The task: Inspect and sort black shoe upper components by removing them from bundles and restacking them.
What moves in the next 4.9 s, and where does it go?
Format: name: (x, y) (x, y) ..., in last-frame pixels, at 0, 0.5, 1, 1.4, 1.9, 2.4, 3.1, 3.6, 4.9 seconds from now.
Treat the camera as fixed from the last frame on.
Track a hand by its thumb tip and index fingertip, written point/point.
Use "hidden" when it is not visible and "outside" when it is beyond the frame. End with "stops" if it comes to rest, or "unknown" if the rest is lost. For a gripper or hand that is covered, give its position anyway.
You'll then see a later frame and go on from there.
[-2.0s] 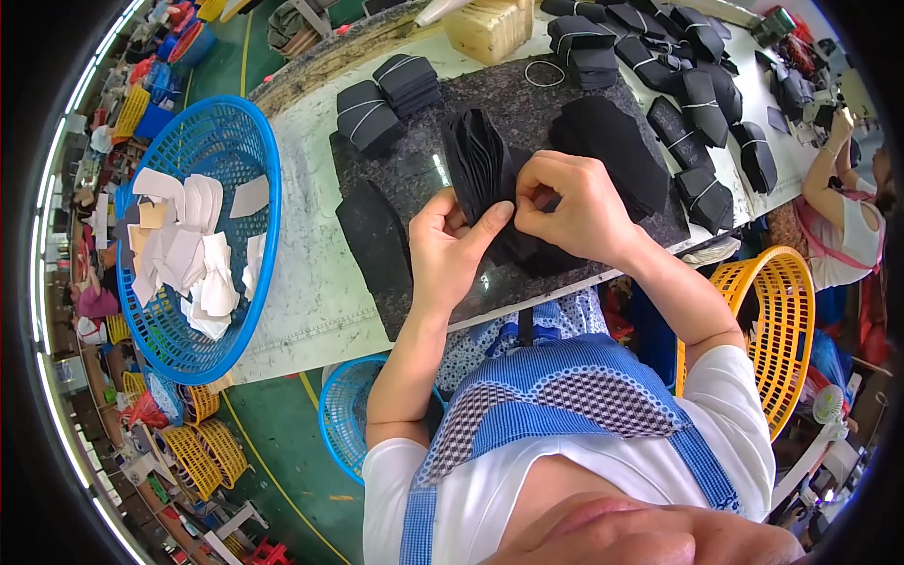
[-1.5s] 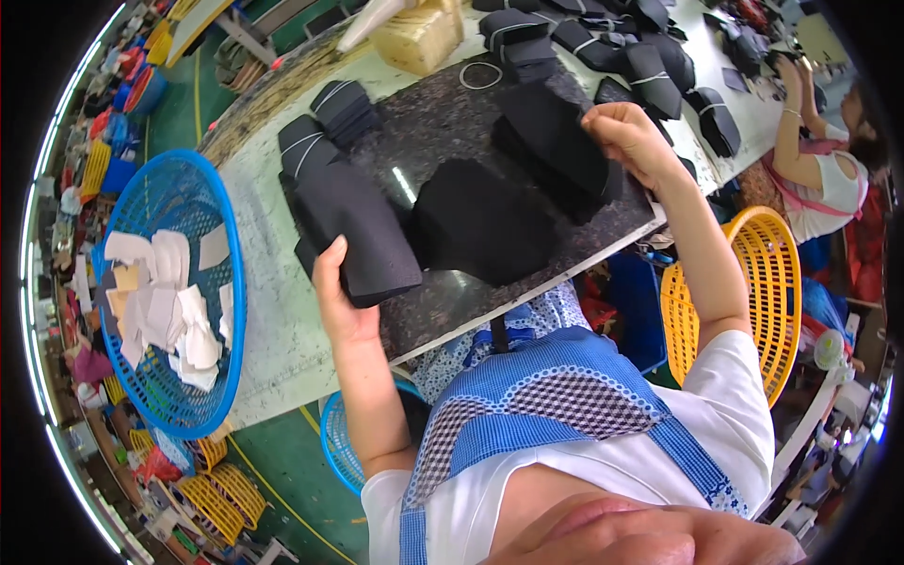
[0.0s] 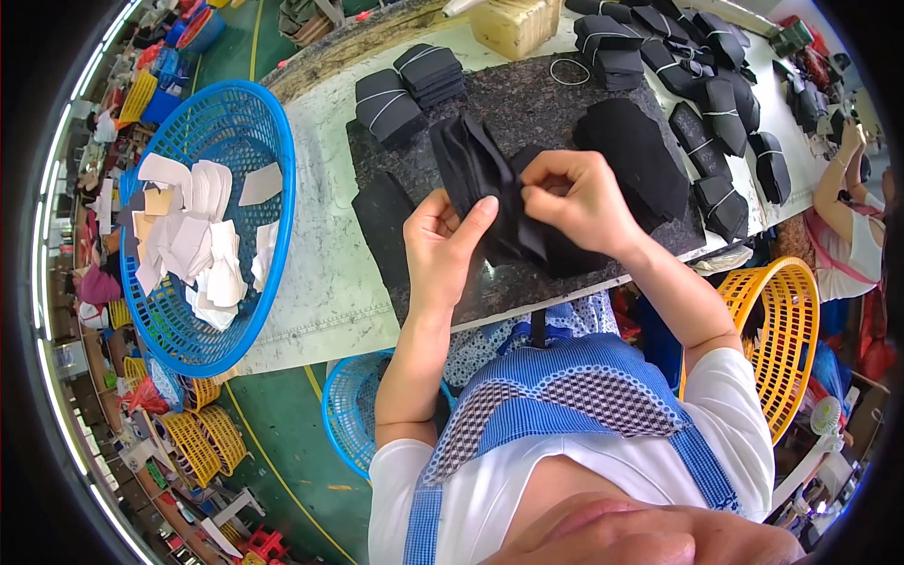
stack of black shoe upper pieces: (477, 177) (486, 172) (477, 186) (490, 170) (475, 186) (460, 194) (479, 188) (504, 174) (513, 184)
left hand: (489, 203)/(484, 192) (505, 201)/(498, 191) (484, 201)/(475, 201) (510, 205)/(499, 203) (480, 201)/(475, 192) (466, 202)/(463, 202) (479, 202)/(483, 190) (523, 216)/(519, 208) (513, 207)/(506, 214)
right hand: (537, 193)/(537, 189) (607, 175)/(610, 157) (577, 169)/(577, 158) (535, 203)/(542, 194) (666, 146)/(675, 136) (635, 125)/(631, 123) (631, 152)/(625, 154) (554, 212)/(554, 200) (607, 193)/(611, 173)

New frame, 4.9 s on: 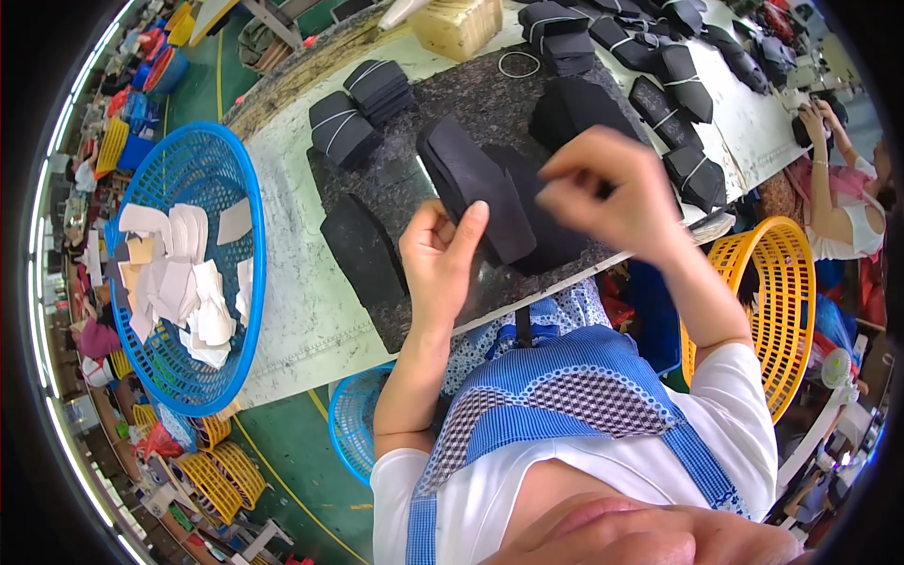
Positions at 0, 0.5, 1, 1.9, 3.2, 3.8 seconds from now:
stack of black shoe upper pieces: (475, 186) (460, 193) (423, 212) (431, 217) (424, 224) (400, 240)
left hand: (478, 210)/(472, 218) (466, 213)/(468, 214) (421, 224)/(430, 234) (414, 242)/(414, 249) (445, 254)/(439, 244) (389, 261)/(388, 261)
right hand: (572, 182)/(573, 161) (634, 128)/(636, 116) (583, 117)/(581, 121) (532, 162)/(532, 164) (467, 243)/(472, 232) (554, 184)/(549, 174)

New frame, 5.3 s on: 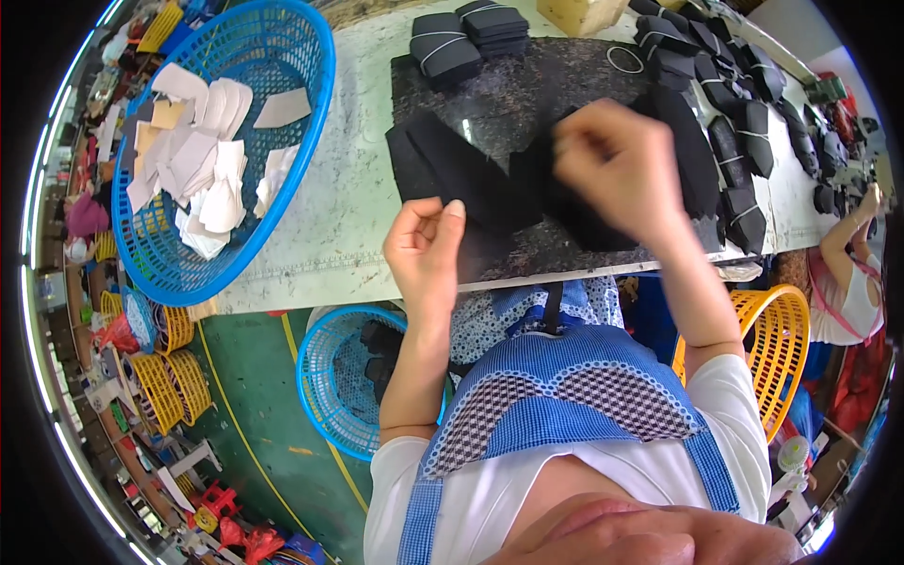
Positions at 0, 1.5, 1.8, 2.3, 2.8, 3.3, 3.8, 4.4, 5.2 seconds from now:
stack of black shoe upper pieces: (463, 177) (447, 194) (471, 193) (474, 183) (452, 188) (461, 191) (464, 182) (503, 197) (514, 168)
left hand: (458, 208)/(450, 209) (415, 212)/(427, 223) (483, 209)/(483, 215) (501, 215)/(503, 212) (416, 213)/(427, 224) (490, 212)/(497, 222) (502, 213)/(504, 215) (437, 217)/(452, 217) (522, 171)/(478, 117)
right hand: (577, 147)/(575, 137) (622, 130)/(614, 127) (521, 208)/(520, 195) (524, 219)/(529, 208) (613, 113)/(607, 111) (515, 214)/(515, 210) (521, 203)/(520, 202) (625, 159)/(609, 151) (694, 138)/(675, 128)

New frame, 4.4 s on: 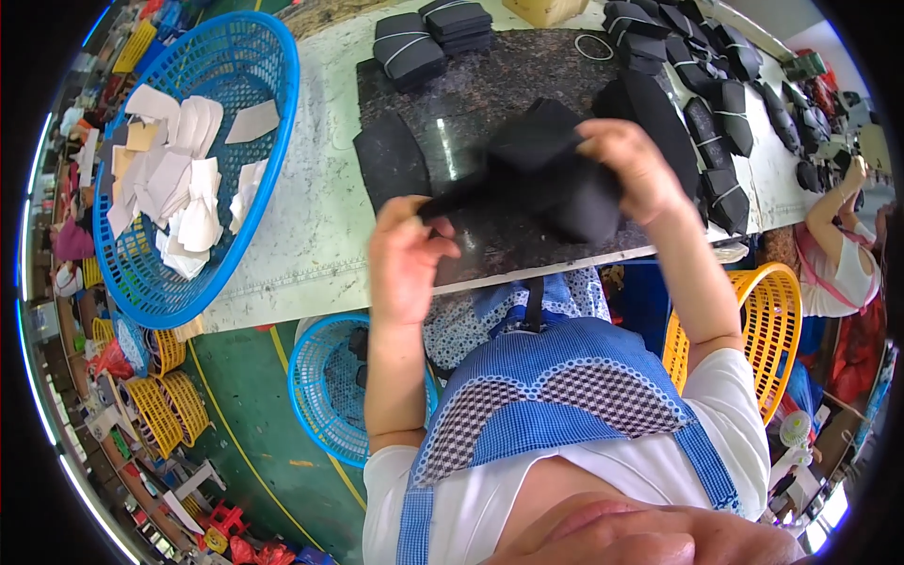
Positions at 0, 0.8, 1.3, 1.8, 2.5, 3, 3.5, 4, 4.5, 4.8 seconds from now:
stack of black shoe upper pieces: (473, 195) (482, 165) (442, 185) hidden hidden hidden hidden hidden hidden hidden
stack of black shoe upper pieces: (381, 168) (381, 168) (381, 168) (381, 168) (435, 170) (446, 140) (448, 156) (463, 74) (503, 87) (479, 108)
black shoe upper piece: hidden (609, 125) (576, 149) (575, 162) hidden hidden hidden hidden hidden hidden
left hand: (407, 220)/(423, 219) (490, 167)/(443, 116) (419, 175)/(429, 161) (418, 180)/(398, 171) (444, 195)/(431, 175) (468, 166)/(451, 153) (390, 100)/(445, 91) (495, 113)/(492, 101) (514, 141)/(507, 130) (475, 142)/(475, 133)
right hand: (597, 147)/(580, 140) (667, 120)/(647, 111) (597, 198)/(605, 178) (601, 153)/(605, 125) (478, 146)/(471, 161) (486, 144)/(489, 152) (491, 112)/(450, 153) (519, 82)/(495, 107) (541, 134)/(544, 120) (583, 108)/(578, 109)

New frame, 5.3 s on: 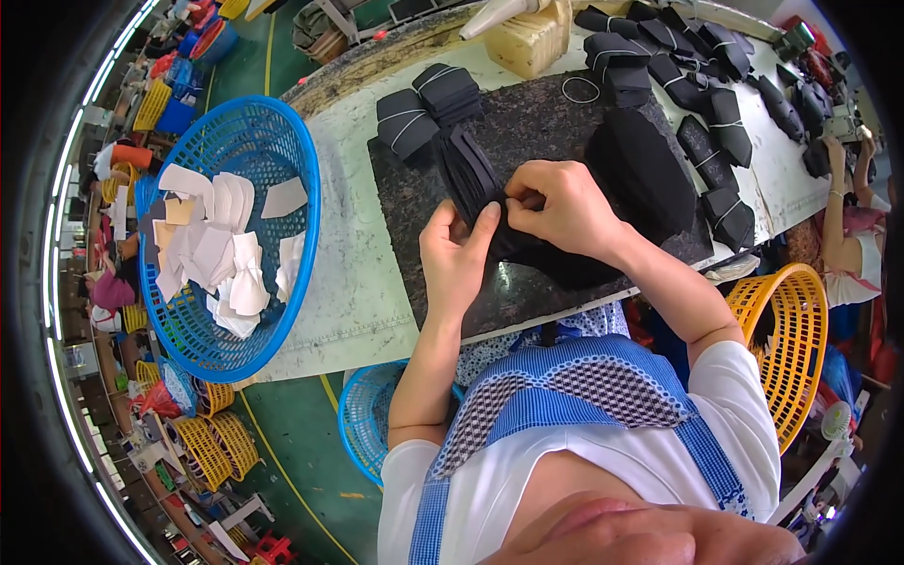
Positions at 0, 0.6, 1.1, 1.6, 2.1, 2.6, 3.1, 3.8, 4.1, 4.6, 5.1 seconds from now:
stack of black shoe upper pieces: (472, 177) (458, 196) (504, 189) (507, 179) (501, 190) (504, 188) (522, 191) (471, 195) (500, 175) (486, 198) (519, 195)
left hand: (493, 210)/(488, 209) (450, 211)/(452, 194) (517, 211)/(514, 207) (525, 209)/(518, 208) (501, 198)/(501, 198) (507, 200)/(508, 200) (528, 210)/(505, 241) (461, 208)/(458, 230) (511, 210)/(495, 234) (471, 211)/(471, 211) (530, 226)/(524, 223)
right hand: (519, 206)/(521, 195) (676, 150)/(673, 152) (594, 168)/(587, 166) (551, 203)/(552, 192) (680, 156)/(688, 146) (595, 167)/(588, 167) (563, 207)/(557, 198) (657, 121)/(650, 119) (543, 205)/(544, 191) (689, 158)/(694, 157) (559, 211)/(556, 205)

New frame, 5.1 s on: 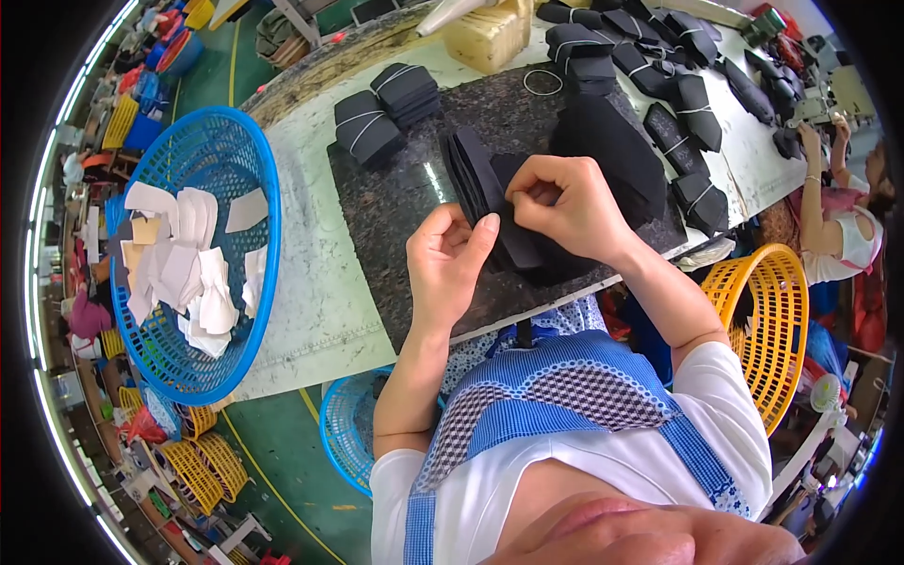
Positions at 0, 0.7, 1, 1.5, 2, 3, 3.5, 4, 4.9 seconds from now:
stack of black shoe upper pieces: (483, 191) (427, 204) (445, 181) (451, 190) (415, 215) (428, 201) (440, 184) (500, 190) (375, 263)
left hand: (495, 222)/(490, 219) (423, 213)/(416, 233) (464, 216)/(458, 227) (471, 221)/(464, 222) (400, 223)/(401, 229) (428, 229)/(424, 242) (461, 225)/(463, 225) (508, 224)/(504, 221) (371, 269)/(374, 288)
right hand: (525, 205)/(523, 199) (580, 123)/(577, 120) (488, 212)/(490, 199) (493, 214)/(496, 203) (629, 127)/(622, 136) (541, 163)/(539, 162) (492, 220)/(491, 203) (550, 204)/(545, 197) (629, 143)/(629, 138)

